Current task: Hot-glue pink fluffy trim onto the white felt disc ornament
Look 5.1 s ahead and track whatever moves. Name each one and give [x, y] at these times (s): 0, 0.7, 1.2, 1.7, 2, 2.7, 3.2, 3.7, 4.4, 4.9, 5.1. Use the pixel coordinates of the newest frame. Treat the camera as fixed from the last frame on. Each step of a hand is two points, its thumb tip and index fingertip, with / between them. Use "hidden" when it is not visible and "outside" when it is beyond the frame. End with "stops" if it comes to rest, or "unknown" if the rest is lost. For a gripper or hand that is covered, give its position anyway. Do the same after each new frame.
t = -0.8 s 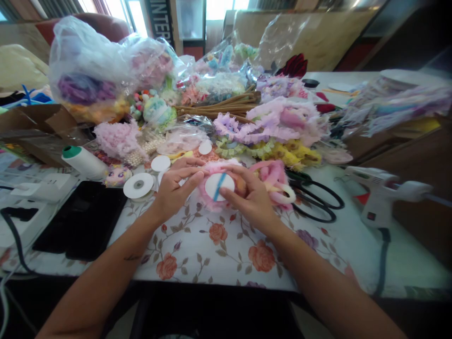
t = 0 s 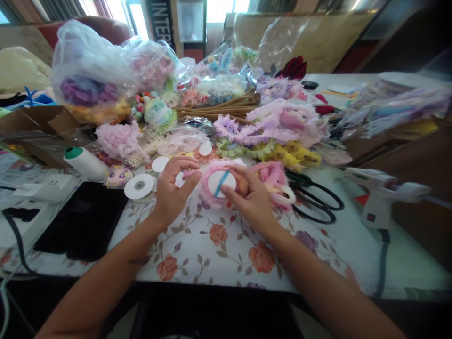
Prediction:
left hand: [200, 172]/[199, 166] [211, 178]/[199, 161] [206, 178]/[196, 157] [210, 185]/[211, 176] [179, 161]/[181, 164] [200, 171]/[196, 166] [206, 177]/[206, 176] [203, 177]/[205, 179] [201, 184]/[201, 161] [205, 185]/[204, 165] [206, 186]/[205, 163]
right hand: [221, 186]/[225, 168] [215, 192]/[216, 173] [217, 190]/[220, 170] [215, 192]/[217, 172] [217, 190]/[220, 170] [223, 184]/[228, 165] [218, 189]/[222, 170] [221, 184]/[227, 166] [224, 181]/[231, 164] stops

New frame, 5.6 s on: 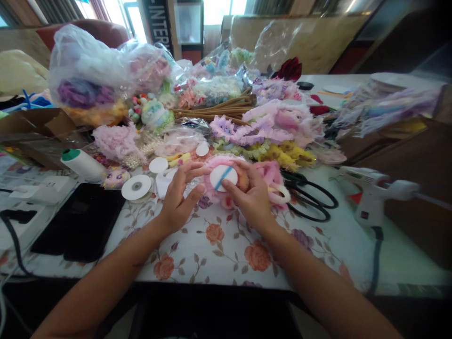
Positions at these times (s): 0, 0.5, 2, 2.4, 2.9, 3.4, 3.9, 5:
white felt disc ornament with pink ruffle: [222, 178] [220, 182] [214, 185] [214, 184] [215, 184] [223, 175] [230, 170] [231, 171]
left hand: [203, 188]/[202, 165] [206, 189]/[204, 162] [214, 197]/[214, 166] [213, 198]/[211, 166] [207, 188]/[200, 162] [207, 184]/[208, 173] [208, 183]/[200, 181] [191, 170]/[189, 177]
right hand: [223, 179]/[231, 162] [218, 183]/[226, 164] [214, 188]/[220, 167] [214, 188]/[219, 167] [215, 187]/[219, 167] [223, 178]/[233, 161] [231, 172]/[242, 157] [232, 172]/[242, 157]

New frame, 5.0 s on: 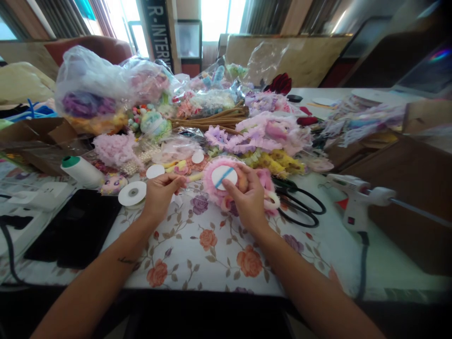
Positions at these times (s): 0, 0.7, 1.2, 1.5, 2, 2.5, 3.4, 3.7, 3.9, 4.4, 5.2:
white felt disc ornament with pink ruffle: [223, 178] [213, 188] [210, 186] stops
left hand: [185, 176]/[184, 183] [195, 184]/[189, 184] [199, 207]/[190, 200] [202, 213]/[189, 202] [206, 220]/[186, 201] [205, 222]/[186, 199] [203, 222]/[191, 211] [198, 213]/[185, 203] [198, 210]/[182, 200] [180, 176]/[183, 174] [206, 199]/[206, 193]
right hand: [224, 179]/[234, 164] [214, 186]/[221, 170] [201, 207]/[195, 201] [196, 213]/[200, 210] [199, 216]/[204, 220] [200, 213]/[205, 219] [199, 219]/[207, 223] [201, 211]/[208, 218] [203, 209]/[210, 216] [215, 206]/[219, 203] [201, 206]/[202, 197]

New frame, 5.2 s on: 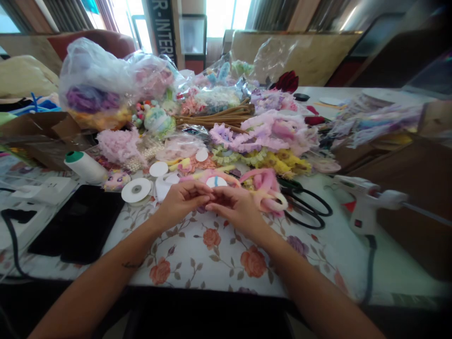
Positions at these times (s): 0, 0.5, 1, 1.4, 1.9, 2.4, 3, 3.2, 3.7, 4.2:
white felt disc ornament with pink ruffle: [216, 183] [216, 183] [213, 186] [208, 190] [218, 177] [220, 175] [220, 178] [220, 176] [216, 176] [222, 187]
left hand: [211, 198]/[211, 192] [193, 177]/[191, 178] [208, 183]/[201, 172] [208, 189]/[203, 174] [215, 186]/[211, 171] [218, 181]/[207, 169] [218, 197]/[210, 171] [215, 193]/[217, 183] [208, 183]/[215, 174] [215, 190]/[212, 178]
right hand: [206, 205]/[206, 196] [227, 183]/[231, 176] [216, 199]/[216, 177] [219, 197]/[214, 177] [233, 182]/[226, 172] [209, 230]/[195, 218] [226, 190]/[216, 186] [225, 192]/[216, 183] [210, 205]/[211, 194] [207, 218]/[203, 218]

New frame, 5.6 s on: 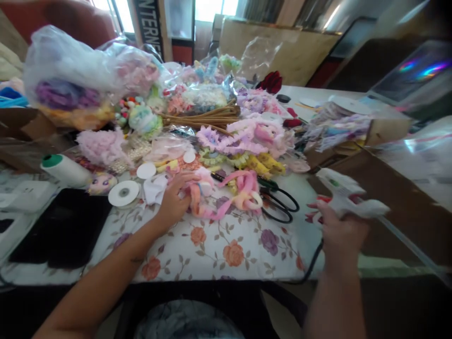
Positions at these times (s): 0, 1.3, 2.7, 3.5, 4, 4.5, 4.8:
white felt disc ornament with pink ruffle: [200, 184] [193, 182] [194, 182] [193, 180] stops
pink and yellow fluffy trim: [240, 193] [238, 182] stops
left hand: [190, 190]/[200, 181] [185, 186]/[195, 177] [188, 186]/[195, 178] [184, 187]/[193, 177] [183, 185]/[192, 177] stops

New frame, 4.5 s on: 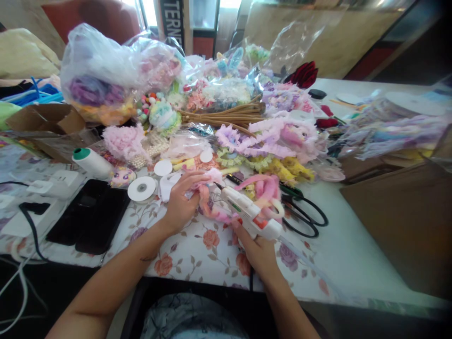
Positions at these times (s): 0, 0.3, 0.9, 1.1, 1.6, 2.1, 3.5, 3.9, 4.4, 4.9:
right hand: [236, 221]/[235, 232] [233, 224]/[234, 238] [230, 225]/[234, 243] [231, 224]/[235, 245] [234, 223]/[236, 243] [232, 223]/[235, 243] [232, 222]/[234, 241] [235, 220]/[237, 240] stops

